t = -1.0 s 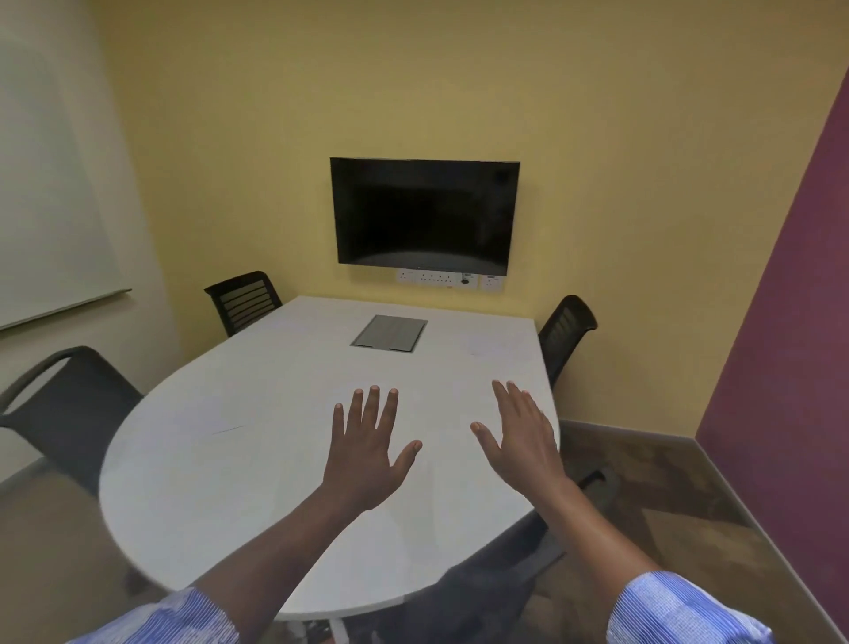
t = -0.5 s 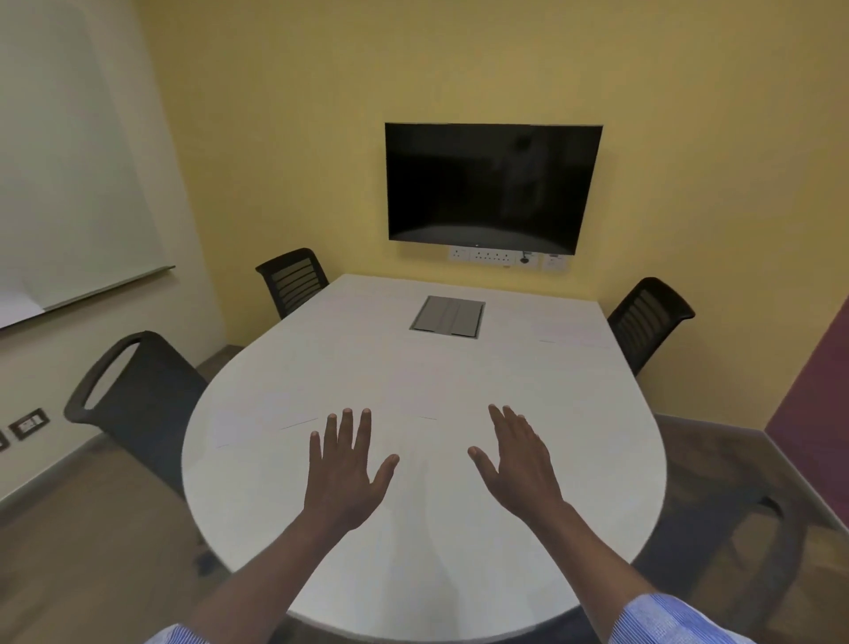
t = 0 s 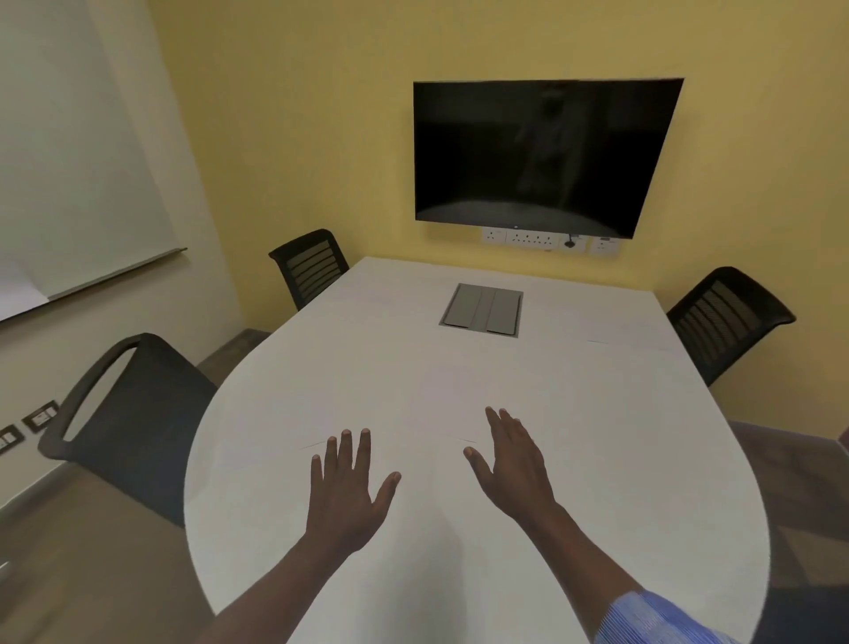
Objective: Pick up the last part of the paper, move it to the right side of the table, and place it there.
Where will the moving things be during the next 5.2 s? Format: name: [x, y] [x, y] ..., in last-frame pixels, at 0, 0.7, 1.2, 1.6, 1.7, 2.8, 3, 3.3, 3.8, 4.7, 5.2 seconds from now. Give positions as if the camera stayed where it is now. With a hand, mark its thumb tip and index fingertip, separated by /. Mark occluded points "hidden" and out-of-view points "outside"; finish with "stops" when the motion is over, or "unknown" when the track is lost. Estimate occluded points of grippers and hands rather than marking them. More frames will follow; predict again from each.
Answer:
white sheet of paper: [451, 405] [451, 405] [451, 405] [451, 401] [450, 400] [470, 380] [498, 389] [545, 405] [608, 462] [615, 542] [610, 521]
left hand: [395, 471]/[364, 428] [415, 448]/[398, 426] [438, 431]/[416, 420] [448, 427]/[422, 410] [454, 421]/[426, 405] [416, 360]/[437, 398] [442, 381]/[457, 411] [483, 406]/[486, 405] [538, 427]/[538, 426] [564, 534]/[565, 489] [572, 526]/[575, 485]
right hand: [471, 446]/[492, 408] [440, 443]/[461, 422] [442, 445]/[460, 425] [442, 448]/[461, 428] [442, 448]/[461, 427] [503, 362]/[493, 354] [532, 357]/[509, 344] [575, 379]/[553, 358] [673, 466]/[675, 465] [665, 580]/[692, 599] [624, 585]/[673, 561]

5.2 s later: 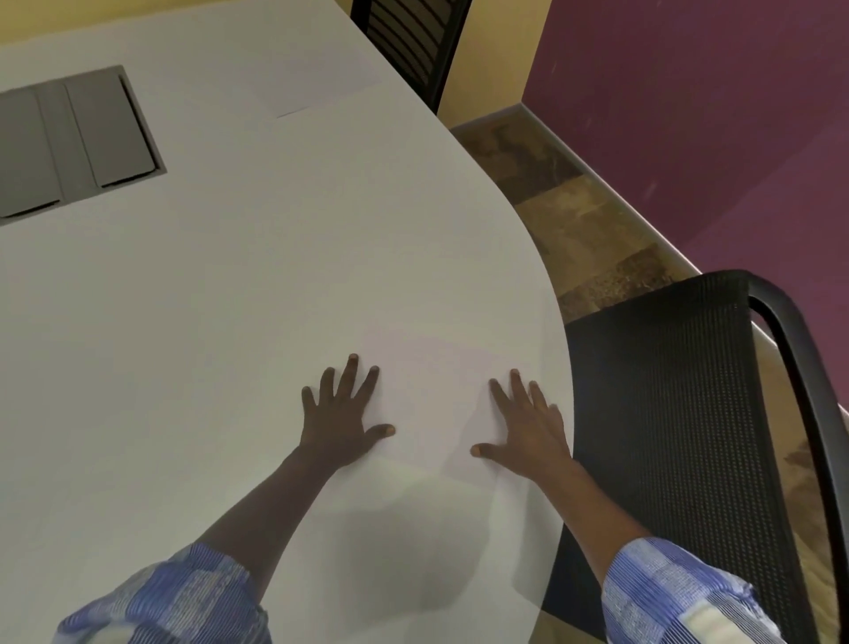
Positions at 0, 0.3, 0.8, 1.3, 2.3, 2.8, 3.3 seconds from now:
white sheet of paper: [431, 402] [421, 397] [422, 388] [400, 397] [352, 517] stops
left hand: [394, 423]/[372, 366] [385, 417]/[361, 360] [388, 414]/[361, 361] [362, 422]/[336, 369] [161, 562]/[129, 511] outside outside
right hand: [471, 445]/[497, 377] [463, 436]/[486, 367] [466, 425]/[485, 356] [442, 435]/[462, 366] [294, 515]/[325, 424] [150, 641]/[167, 519] outside/[163, 605]

